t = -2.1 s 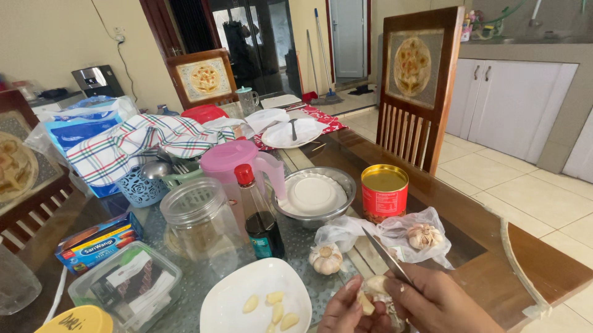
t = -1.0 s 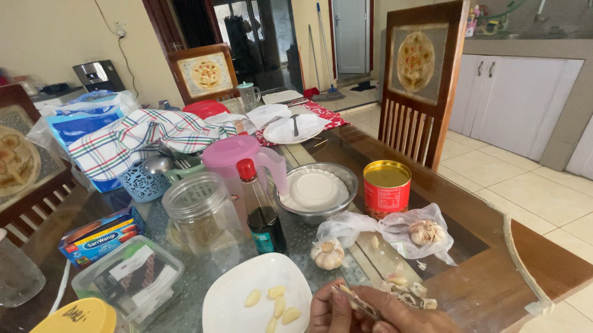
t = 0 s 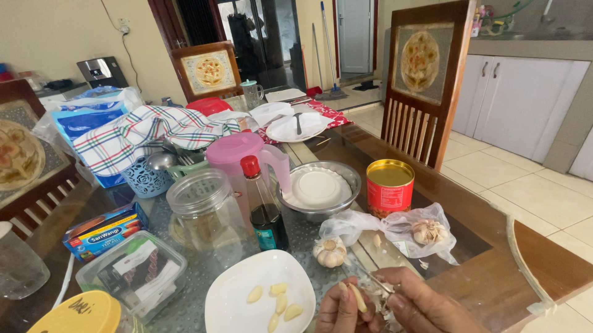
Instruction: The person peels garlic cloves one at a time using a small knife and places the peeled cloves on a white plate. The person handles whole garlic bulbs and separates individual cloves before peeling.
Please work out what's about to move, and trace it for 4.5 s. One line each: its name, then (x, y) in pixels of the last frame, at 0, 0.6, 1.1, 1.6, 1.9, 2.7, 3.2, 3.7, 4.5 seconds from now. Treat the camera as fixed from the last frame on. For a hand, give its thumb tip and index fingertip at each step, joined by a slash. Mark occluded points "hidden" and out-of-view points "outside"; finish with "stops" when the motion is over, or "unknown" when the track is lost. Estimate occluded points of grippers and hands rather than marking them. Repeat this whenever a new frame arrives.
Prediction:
small metal knife: (378, 282) (361, 305) (359, 299) (373, 269) (370, 295) (375, 276) (376, 302) (375, 289) (361, 293)
garlic clove: (357, 296) (352, 290) (347, 284) (360, 295) (359, 296) (363, 296) (362, 290) (359, 292) (358, 295)
left hand: (346, 297)/(354, 285) (342, 293)/(347, 277) (341, 294)/(345, 274) (348, 294)/(355, 275) (347, 295)/(352, 274) (350, 297)/(356, 279) (346, 298)/(357, 285) (357, 300)/(355, 280) (354, 299)/(351, 283)
right hand: (389, 299)/(376, 278) (381, 321)/(371, 282) (384, 320)/(364, 284) (398, 295)/(382, 261) (396, 312)/(383, 273) (406, 306)/(388, 271) (395, 321)/(377, 274) (400, 312)/(383, 275) (384, 314)/(368, 285)

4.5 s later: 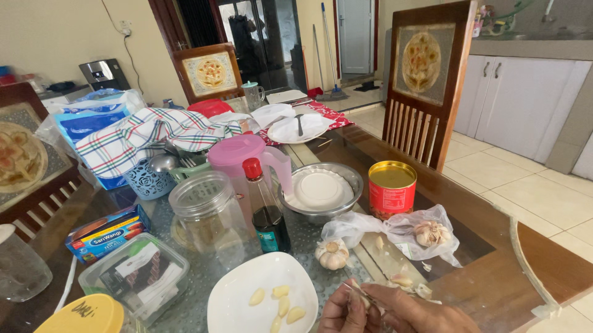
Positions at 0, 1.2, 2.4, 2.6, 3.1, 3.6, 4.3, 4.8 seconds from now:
small metal knife: (365, 296) (369, 284) (363, 286) (365, 277) (363, 296) (366, 301) (360, 296) (372, 288)
right hand: (389, 318)/(372, 287) (395, 314)/(379, 277) (385, 316)/(365, 277) (398, 307)/(379, 272) (391, 313)/(376, 281) (392, 318)/(375, 269) (388, 316)/(367, 278) (394, 305)/(374, 280)

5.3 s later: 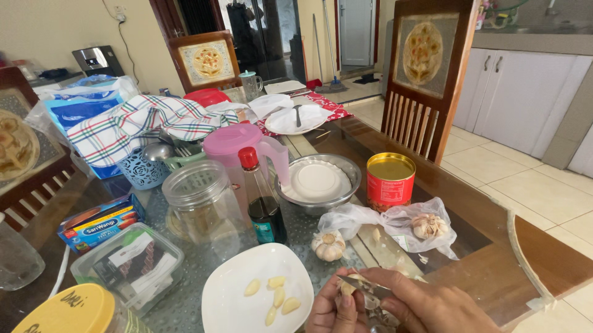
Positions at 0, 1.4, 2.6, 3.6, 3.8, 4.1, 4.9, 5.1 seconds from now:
small metal knife: (363, 286) (366, 279) (351, 280) (361, 292) (359, 289) (358, 285) (366, 272) (373, 259)
garlic clove: (347, 287) (353, 288) (354, 284) (362, 285) (361, 286) (358, 281) (358, 289) (357, 290)
left hand: (347, 296)/(343, 276) (347, 297)/(344, 279) (355, 294)/(354, 276) (361, 299)/(355, 283) (361, 296)/(354, 282) (361, 295)/(354, 280) (354, 296)/(358, 272) (351, 295)/(355, 271)
right hand: (385, 306)/(369, 271) (388, 293)/(373, 275) (374, 299)/(366, 273) (383, 310)/(372, 279) (383, 309)/(372, 278) (379, 307)/(371, 278) (390, 292)/(375, 277) (399, 285)/(386, 267)

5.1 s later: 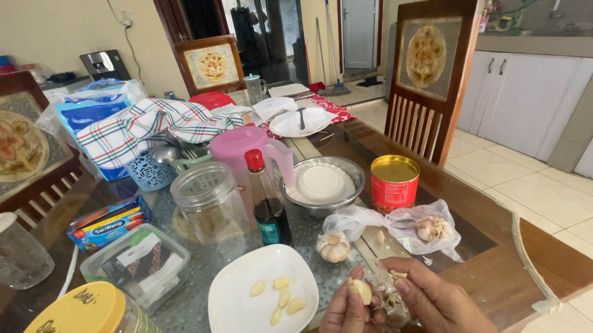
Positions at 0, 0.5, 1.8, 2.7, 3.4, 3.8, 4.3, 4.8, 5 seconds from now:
small metal knife: (378, 261) (358, 288) (366, 295) (369, 287) (369, 298) (371, 295) (379, 286) (361, 289) (365, 290)
left hand: (356, 297)/(360, 273) (357, 300)/(359, 275) (358, 297)/(354, 281) (354, 295)/(354, 285) stops
right hand: (404, 286)/(391, 268) (380, 307)/(372, 279) (389, 311)/(382, 279) (391, 301)/(372, 286) (391, 314)/(377, 280) (391, 313)/(376, 281) (402, 301)/(386, 284) (386, 311)/(372, 280) (390, 313)/(377, 286)

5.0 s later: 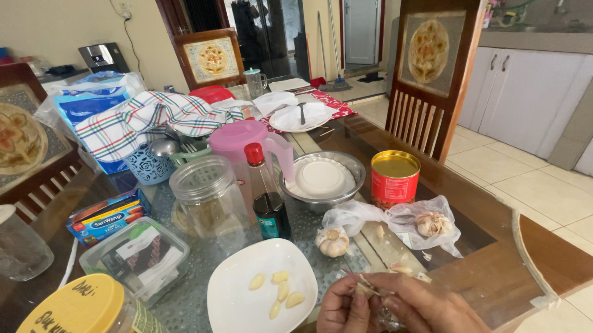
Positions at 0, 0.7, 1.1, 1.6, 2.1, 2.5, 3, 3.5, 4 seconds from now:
small metal knife: (365, 284) (367, 296) (372, 287) (379, 284) (369, 298) (369, 296) (373, 290) (366, 296) (367, 283)
left hand: (361, 295)/(358, 281) (357, 296)/(360, 284) (360, 297)/(359, 278) (361, 300)/(346, 271) (356, 296)/(340, 273) (357, 295)/(340, 275) (357, 294)/(333, 271) (356, 293)/(336, 276) (355, 291)/(336, 277)
right hand: (390, 307)/(377, 280) (388, 312)/(376, 280) (391, 307)/(372, 284) (403, 301)/(388, 283) (391, 315)/(381, 284) (389, 314)/(381, 284) (394, 309)/(385, 278) (387, 313)/(379, 283) (388, 307)/(380, 276)

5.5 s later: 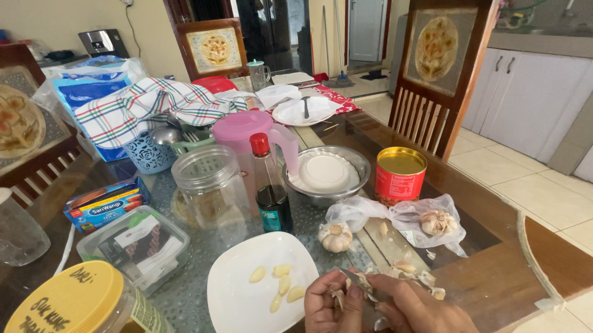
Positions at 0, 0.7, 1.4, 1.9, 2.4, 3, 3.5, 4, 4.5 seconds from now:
small metal knife: (361, 285) (364, 289) (369, 282) (354, 285) (372, 276) (387, 264) (368, 293) (378, 285) (368, 296)
garlic clove: (358, 279) (358, 279) (357, 281) (357, 279) (362, 284) (368, 290) (366, 286) (367, 292) (364, 287)
left hand: (355, 287)/(336, 275) (352, 287)/(334, 274) (353, 288)/(334, 274) (352, 288)/(334, 276) (355, 290)/(327, 265) (355, 290)/(325, 264) stops
right hand: (383, 306)/(378, 278) (385, 311)/(378, 277) (394, 300)/(380, 277) (385, 316)/(374, 280) (400, 294)/(384, 284) (413, 287)/(399, 273) (394, 313)/(382, 279) (410, 299)/(395, 286) (396, 315)/(385, 282)

